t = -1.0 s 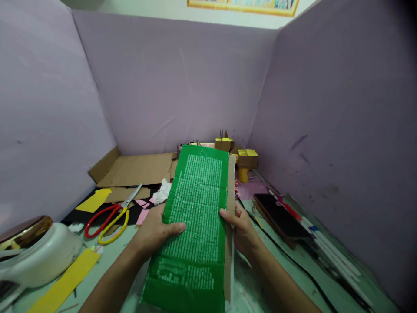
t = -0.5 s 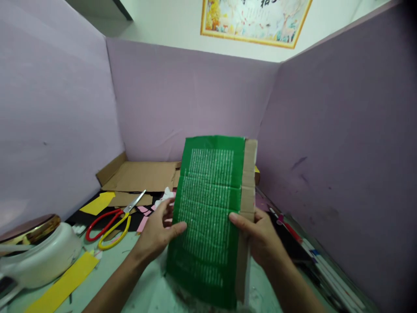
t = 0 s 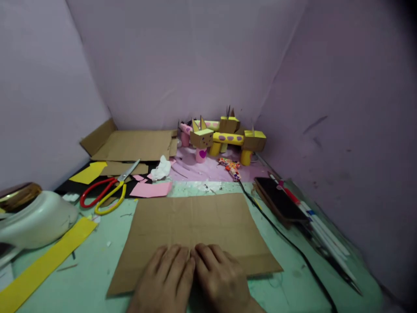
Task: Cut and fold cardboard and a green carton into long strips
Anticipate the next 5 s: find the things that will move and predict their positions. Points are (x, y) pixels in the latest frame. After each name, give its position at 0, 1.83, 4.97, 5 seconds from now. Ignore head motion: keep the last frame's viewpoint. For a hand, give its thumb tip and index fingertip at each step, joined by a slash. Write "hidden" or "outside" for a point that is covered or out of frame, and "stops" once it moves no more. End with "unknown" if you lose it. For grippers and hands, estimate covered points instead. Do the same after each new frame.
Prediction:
green and brown flattened carton sheet: (192, 237) (199, 228) (198, 240) (198, 240)
right hand: (201, 260)/(192, 253) (245, 235)/(230, 242) unknown

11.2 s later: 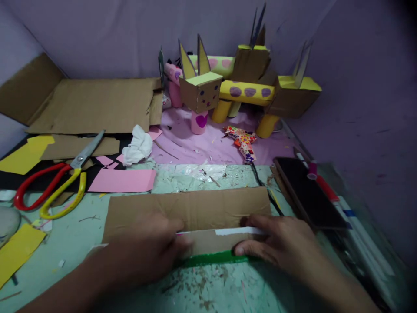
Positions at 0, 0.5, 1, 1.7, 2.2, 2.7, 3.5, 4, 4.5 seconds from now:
green and brown flattened carton sheet: (190, 227) (186, 223) (187, 224) (187, 226) (190, 227) (195, 229) (182, 235) (186, 233) (186, 229)
left hand: (183, 240)/(172, 249) (185, 227)/(176, 240) (181, 217)/(173, 229) (176, 221)/(172, 231) (176, 265)/(185, 248) (171, 295)/(172, 244) (93, 258)/(80, 285) (98, 265)/(75, 295) (102, 257)/(92, 312)
right hand: (233, 245)/(244, 232) (239, 209)/(250, 228) (242, 206)/(251, 223) (187, 296)/(185, 246) unknown

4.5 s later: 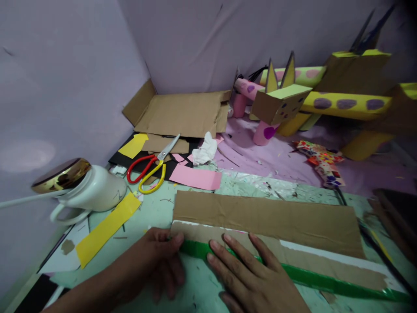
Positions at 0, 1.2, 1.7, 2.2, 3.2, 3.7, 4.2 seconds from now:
green and brown flattened carton sheet: (259, 237) (247, 229) (265, 235) (257, 236) (261, 230) (277, 229) (270, 232)
right hand: (217, 289)/(206, 259) (281, 286)/(257, 253) (333, 286)/(302, 266) (351, 230)/(339, 220) outside/(326, 278) (391, 272)/(391, 273) (399, 274)/(391, 279)

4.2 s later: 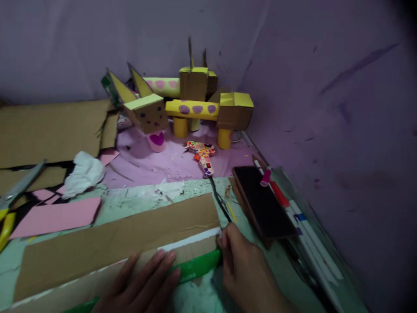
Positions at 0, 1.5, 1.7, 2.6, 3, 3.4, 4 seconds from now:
green and brown flattened carton sheet: (134, 258) (124, 275) (122, 275) (113, 276) (115, 276) (112, 278) (121, 271)
right hand: (227, 241)/(223, 248) outside/(100, 305) outside/(103, 304) outside/(100, 304) (120, 312)/(105, 299) (117, 311)/(106, 301) (121, 311)/(105, 301)

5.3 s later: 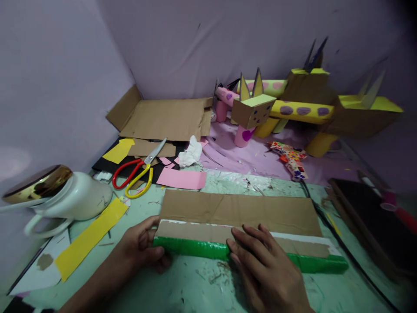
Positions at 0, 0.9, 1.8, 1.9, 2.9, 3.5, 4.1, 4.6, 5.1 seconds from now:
green and brown flattened carton sheet: (236, 230) (237, 232) (236, 233) (237, 231) (242, 243) (239, 247) (262, 221) (292, 187) (282, 205)
left hand: (170, 248)/(173, 221) (148, 239)/(146, 235) (159, 242)/(150, 241) (165, 246)/(164, 236) (211, 262)/(223, 257) (213, 271)/(226, 262) unknown
right hand: (240, 259)/(227, 243) (240, 256)/(228, 241) (239, 254)/(228, 240) (240, 254)/(228, 240) (307, 273)/(284, 271) (299, 288)/(274, 268) (398, 244)/(331, 203) outside/(314, 199) (330, 263)/(273, 213)

